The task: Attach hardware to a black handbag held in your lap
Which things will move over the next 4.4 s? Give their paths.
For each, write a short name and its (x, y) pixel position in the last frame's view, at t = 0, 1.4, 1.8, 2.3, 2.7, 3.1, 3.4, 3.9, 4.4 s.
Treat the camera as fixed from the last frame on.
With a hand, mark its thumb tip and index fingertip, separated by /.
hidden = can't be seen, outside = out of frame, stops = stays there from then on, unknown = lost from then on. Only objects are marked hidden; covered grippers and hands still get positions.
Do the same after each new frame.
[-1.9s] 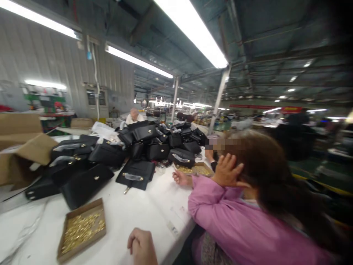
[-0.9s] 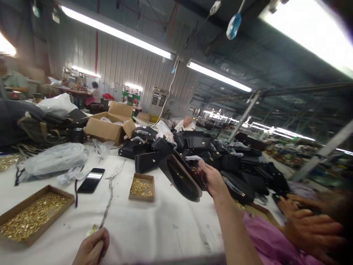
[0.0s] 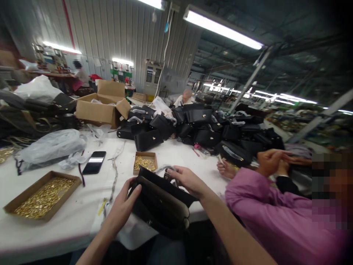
black handbag with gold clasp: (161, 202) (166, 195) (165, 200) (174, 196) (174, 203) (173, 205) (169, 209) (165, 205) (162, 203)
left hand: (140, 186)/(139, 178) (138, 184)/(140, 178) (137, 187)/(139, 179) (143, 194)/(142, 184) (149, 198)/(146, 186) (146, 202)/(144, 188) (144, 205)/(140, 189) (139, 211)/(138, 190) (137, 208)/(137, 190)
right hand: (167, 169)/(167, 174) (151, 196)/(157, 192) (150, 198)/(151, 197) (159, 198)/(157, 203) (163, 201)/(160, 205) (157, 201)/(153, 202) (150, 202)/(141, 197) (142, 201)/(139, 206) (140, 199)/(137, 206)

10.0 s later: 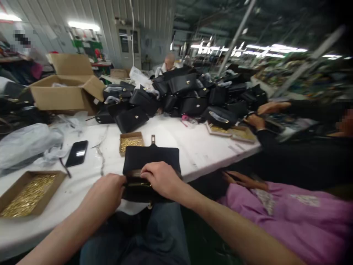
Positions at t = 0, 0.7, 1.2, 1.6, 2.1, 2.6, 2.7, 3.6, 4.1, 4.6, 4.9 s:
black handbag with gold clasp: (151, 177) (148, 177) (148, 179) (151, 180) (154, 180) (154, 181) (155, 181) (153, 181) (152, 179) (153, 181) (153, 184)
left hand: (118, 187)/(122, 192) (115, 189)/(121, 193) (112, 192)/(120, 197) (118, 191)/(128, 183) (121, 191)/(123, 172) (123, 191)/(124, 171) (123, 192)/(124, 171) (121, 192)/(123, 171) (122, 190)/(123, 171) (120, 191)/(123, 172) (120, 192)/(122, 175)
right hand: (142, 173)/(140, 176) (127, 180)/(130, 185) (129, 186)/(123, 193) (130, 184)/(131, 193) (132, 183)/(133, 188) (133, 185)/(132, 188) (132, 186)/(131, 188) (132, 185)/(131, 190) (130, 184)/(131, 191) (126, 186)/(123, 187) (124, 189)/(122, 189)

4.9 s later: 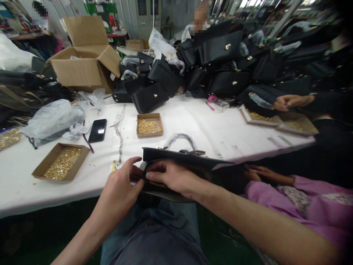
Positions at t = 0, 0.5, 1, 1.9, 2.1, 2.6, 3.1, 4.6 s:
black handbag with gold clasp: (179, 175) (178, 178) (179, 176) (177, 179) (176, 181) (170, 180) (167, 178) (159, 192)
left hand: (141, 179)/(143, 160) (138, 181)/(143, 169) (139, 175)/(148, 167) (141, 175)/(151, 173) (140, 178)/(149, 178) (136, 177)/(145, 177) (131, 178)/(140, 180) (133, 189)/(138, 180)
right hand: (146, 176)/(144, 175) (143, 182)/(148, 181) (150, 184)/(150, 182) (152, 172)/(149, 175) (154, 173)/(148, 174) (147, 172)/(144, 174) (142, 172)/(141, 174) (140, 181)/(138, 175)

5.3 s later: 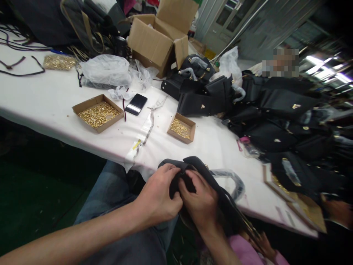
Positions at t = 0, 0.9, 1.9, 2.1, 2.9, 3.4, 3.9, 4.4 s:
black handbag with gold clasp: (207, 200) (203, 203) (204, 200) (206, 201) (223, 191) (229, 192) (228, 195) (226, 197)
left hand: (177, 194)/(185, 173) (173, 181)/(181, 172) (175, 184)/(184, 168) (173, 183)/(186, 170) (190, 170)/(192, 167) (198, 168)/(196, 173) (192, 165)/(194, 168) (190, 164)/(189, 166)
right hand: (184, 178)/(184, 171) (184, 181)/(186, 174) (185, 182)/(185, 177) (187, 182)/(186, 177) (205, 172)/(205, 162) (205, 170)/(209, 162) (206, 173)/(208, 164) (204, 172)/(205, 164)

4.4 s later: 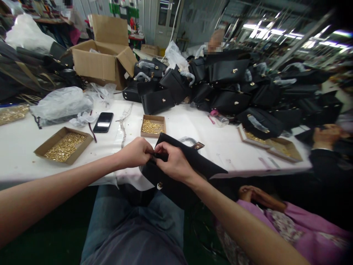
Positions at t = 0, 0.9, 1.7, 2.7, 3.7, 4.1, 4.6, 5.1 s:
black handbag with gold clasp: (180, 171) (172, 169) (169, 170) (166, 169) (164, 169) (164, 170) (162, 171) (160, 171)
left hand: (147, 157)/(144, 159) (145, 157)/(142, 161) (142, 156)/(140, 159) (141, 156)/(138, 159) (141, 159)/(136, 160) (141, 159)/(140, 161) (139, 159)/(135, 161) (139, 160)/(137, 161)
right hand: (158, 159)/(155, 152) (151, 157)/(150, 152) (146, 156)/(148, 149) (147, 156)/(146, 151) (144, 158)/(143, 154) (145, 158)/(144, 154) (145, 159)/(143, 155) (143, 160)/(142, 157)

